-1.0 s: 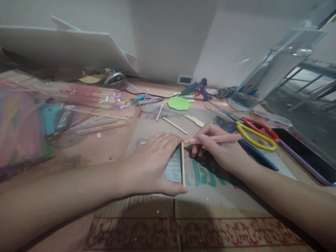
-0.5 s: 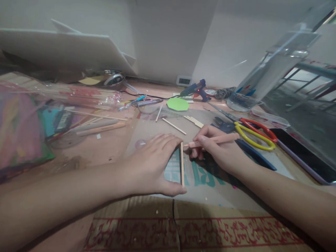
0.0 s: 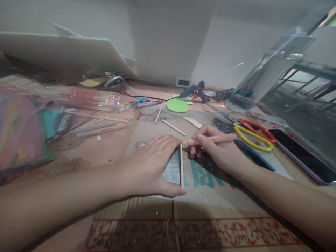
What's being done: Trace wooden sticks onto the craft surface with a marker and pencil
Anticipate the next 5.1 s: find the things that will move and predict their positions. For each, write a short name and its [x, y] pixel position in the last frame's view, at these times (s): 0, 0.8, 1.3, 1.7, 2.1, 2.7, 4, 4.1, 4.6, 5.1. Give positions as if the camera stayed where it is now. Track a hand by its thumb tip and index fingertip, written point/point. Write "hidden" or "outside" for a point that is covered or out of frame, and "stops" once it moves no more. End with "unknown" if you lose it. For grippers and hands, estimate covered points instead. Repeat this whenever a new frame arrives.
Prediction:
pink pen: [210, 139] [210, 146] [212, 147] [211, 148] [211, 148] [211, 146] [211, 145] [211, 147] [211, 146] [210, 142]
right hand: [194, 132]/[195, 143] [191, 138]/[196, 149] [193, 138]/[196, 150] [190, 144]/[197, 152] [189, 144]/[197, 152] [190, 141]/[197, 152] [191, 139]/[197, 150] [191, 141]/[198, 152] [191, 139]/[197, 150] [191, 136]/[195, 147]

